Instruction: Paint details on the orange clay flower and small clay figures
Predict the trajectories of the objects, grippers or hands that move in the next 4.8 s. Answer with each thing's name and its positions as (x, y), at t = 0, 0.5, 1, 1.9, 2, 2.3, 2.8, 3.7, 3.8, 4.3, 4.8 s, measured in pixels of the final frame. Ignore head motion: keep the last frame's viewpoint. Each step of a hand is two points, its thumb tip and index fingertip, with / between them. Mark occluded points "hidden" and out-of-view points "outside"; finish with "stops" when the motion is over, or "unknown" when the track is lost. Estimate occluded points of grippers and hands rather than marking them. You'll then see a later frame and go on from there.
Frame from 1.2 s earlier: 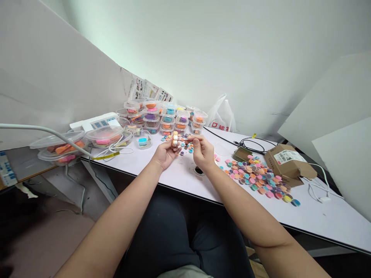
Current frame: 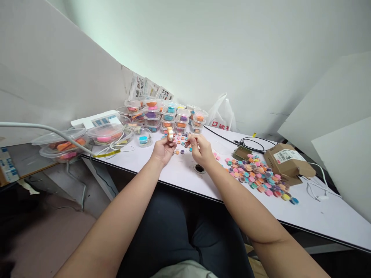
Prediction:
orange clay flower: (170, 135) (169, 135) (172, 136) (178, 138) (179, 138) (179, 138) (179, 139) (177, 138) (177, 137) (177, 137) (170, 134)
thin red paintbrush: (189, 141) (181, 148) (182, 148) (191, 137) (191, 137) (190, 136) (189, 137) (186, 138) (186, 138) (186, 138) (190, 141)
left hand: (171, 137)/(170, 136) (169, 138)/(167, 137) (171, 140)/(170, 138) (177, 140)/(176, 139) (178, 141)/(177, 140) (179, 142)/(178, 141) (179, 142)/(179, 141) (178, 141)/(177, 140) (178, 141)/(177, 140) (178, 141)/(177, 140) (172, 137)/(170, 137)
right hand: (191, 139)/(186, 144) (180, 146)/(179, 152) (180, 146)/(179, 151) (196, 138)/(190, 139) (195, 138)/(189, 138) (195, 137)/(189, 137) (193, 138)/(187, 138) (191, 141)/(184, 139) (191, 141)/(184, 140) (190, 142)/(183, 140) (192, 139)/(188, 143)

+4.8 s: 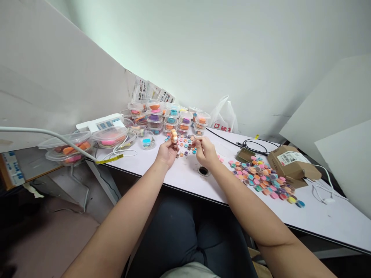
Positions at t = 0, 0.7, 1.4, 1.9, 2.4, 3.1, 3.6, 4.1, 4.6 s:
orange clay flower: (174, 137) (176, 137) (185, 142) (185, 143) (185, 143) (187, 144) (185, 143) (185, 141) (182, 138)
thin red paintbrush: (194, 144) (186, 150) (203, 135) (199, 138) (197, 138) (198, 139) (199, 139) (201, 137) (202, 135)
left hand: (176, 139)/(174, 139) (177, 141)/(175, 139) (185, 144)/(184, 143) (185, 144)/(185, 141) (186, 144)/(187, 139) (187, 143)/(188, 140) (186, 143)/(186, 140) (186, 143)/(185, 142) (179, 139)/(179, 140)
right hand: (197, 141)/(192, 145) (187, 147)/(186, 152) (210, 132)/(202, 136) (204, 135)/(197, 138) (200, 137)/(194, 141) (201, 137)/(196, 141) (203, 136)/(197, 140) (206, 132)/(200, 138) (210, 131)/(202, 137)

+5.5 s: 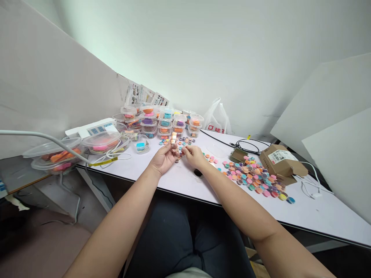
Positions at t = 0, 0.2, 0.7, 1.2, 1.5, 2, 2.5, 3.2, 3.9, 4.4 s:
orange clay flower: (173, 139) (173, 139) (172, 139) (178, 143) (177, 143) (175, 142) (175, 143) (179, 144) stops
thin red paintbrush: (184, 151) (183, 151) (185, 149) (184, 151) (184, 151) (183, 151) (183, 152) (190, 141) stops
left hand: (172, 142)/(173, 141) (173, 144)/(172, 144) (173, 143)/(171, 143) (178, 147)/(176, 146) (177, 146)/(176, 145) (175, 145)/(173, 145) (175, 146)/(173, 145) (178, 149)/(179, 145) stops
right hand: (182, 148)/(183, 156) (181, 149)/(182, 157) (183, 146)/(184, 154) (182, 149)/(184, 156) (182, 149)/(183, 155) (182, 149)/(184, 157) (182, 150)/(184, 157) (194, 138)/(188, 141) (197, 137)/(191, 141) (198, 136)/(192, 140)

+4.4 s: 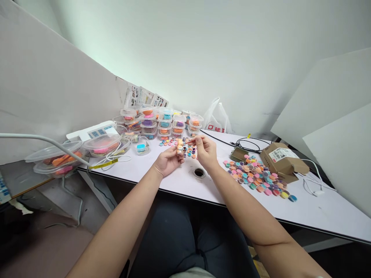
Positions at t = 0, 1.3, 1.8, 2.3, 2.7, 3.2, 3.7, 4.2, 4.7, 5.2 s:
orange clay flower: (180, 146) (180, 146) (181, 145) (180, 146) (178, 144) (178, 144) (178, 144) (179, 144) (178, 144) (179, 124)
thin red paintbrush: (192, 141) (193, 141) (194, 141) (190, 144) (190, 145) (191, 143) (192, 142) (191, 142) (191, 142) (209, 132)
left hand: (179, 152)/(181, 147) (179, 153)/(181, 148) (179, 153)/(180, 149) (179, 152)/(181, 148) (178, 151)/(180, 147) (178, 150)/(180, 146) (178, 150)/(181, 145) (178, 150)/(181, 146) (178, 150)/(178, 147) (181, 128)/(179, 127)
right hand: (197, 136)/(192, 141) (200, 138)/(194, 141) (199, 137)/(194, 141) (195, 140)/(190, 144) (195, 143)/(189, 146) (197, 141)/(191, 143) (196, 141)/(190, 143) (196, 140)/(190, 142) (198, 138)/(192, 141) (217, 128)/(209, 131)

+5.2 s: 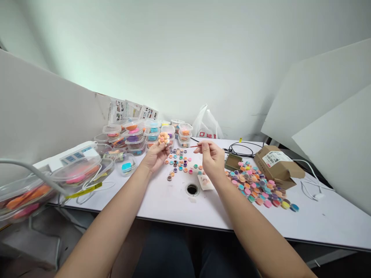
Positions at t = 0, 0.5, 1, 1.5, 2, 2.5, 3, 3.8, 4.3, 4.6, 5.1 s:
orange clay flower: (164, 139) (173, 147) (186, 147) (189, 146) (190, 146) (178, 145) (173, 140) (173, 144) (179, 149) stops
thin red paintbrush: (196, 146) (194, 148) (198, 142) (198, 141) (202, 140) (195, 148) (180, 165) (178, 164) (186, 150) stops
left hand: (167, 144)/(164, 142) (181, 151)/(175, 142) (191, 158)/(183, 135) (193, 154)/(188, 139) (186, 147)/(190, 151) (177, 142)/(178, 147) (172, 139)/(172, 143) (173, 142)/(173, 146) (180, 150)/(179, 153) stops
right hand: (203, 142)/(197, 145) (204, 142)/(198, 147) (208, 143)/(201, 142) (194, 147)/(191, 151) (194, 150)/(192, 150) (198, 146)/(195, 146) (178, 161)/(180, 171) (174, 160)/(177, 170) (191, 145)/(190, 148) stops

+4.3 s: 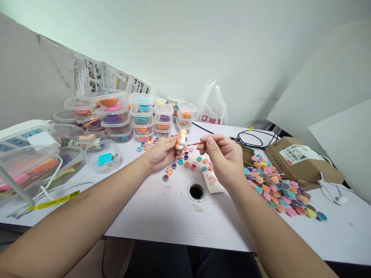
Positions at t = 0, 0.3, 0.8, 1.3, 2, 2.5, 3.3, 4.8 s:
orange clay flower: (181, 140) (182, 141) (183, 142) (176, 132) (150, 167) (153, 169) (153, 169) hidden
thin red paintbrush: (197, 144) (194, 140) (195, 142) (198, 143) (177, 157) (177, 153) (210, 142) (189, 153)
strip of small paint pots (brown, orange, purple): (169, 171) (169, 171) (169, 171) (169, 171) (169, 171) (169, 171) (178, 155) (186, 151)
left hand: (183, 140)/(181, 145) (184, 139)/(183, 145) (184, 140)/(184, 146) (175, 129)/(174, 137) (149, 162)/(143, 174) (149, 160)/(145, 157) (178, 151)/(181, 165) (184, 150)/(177, 164)
right hand: (207, 137)/(201, 141) (201, 136)/(197, 138) (202, 137)/(198, 140) (208, 138)/(199, 142) (179, 172)/(174, 169) (182, 169)/(176, 168) (190, 156)/(200, 154) (195, 151)/(188, 153)

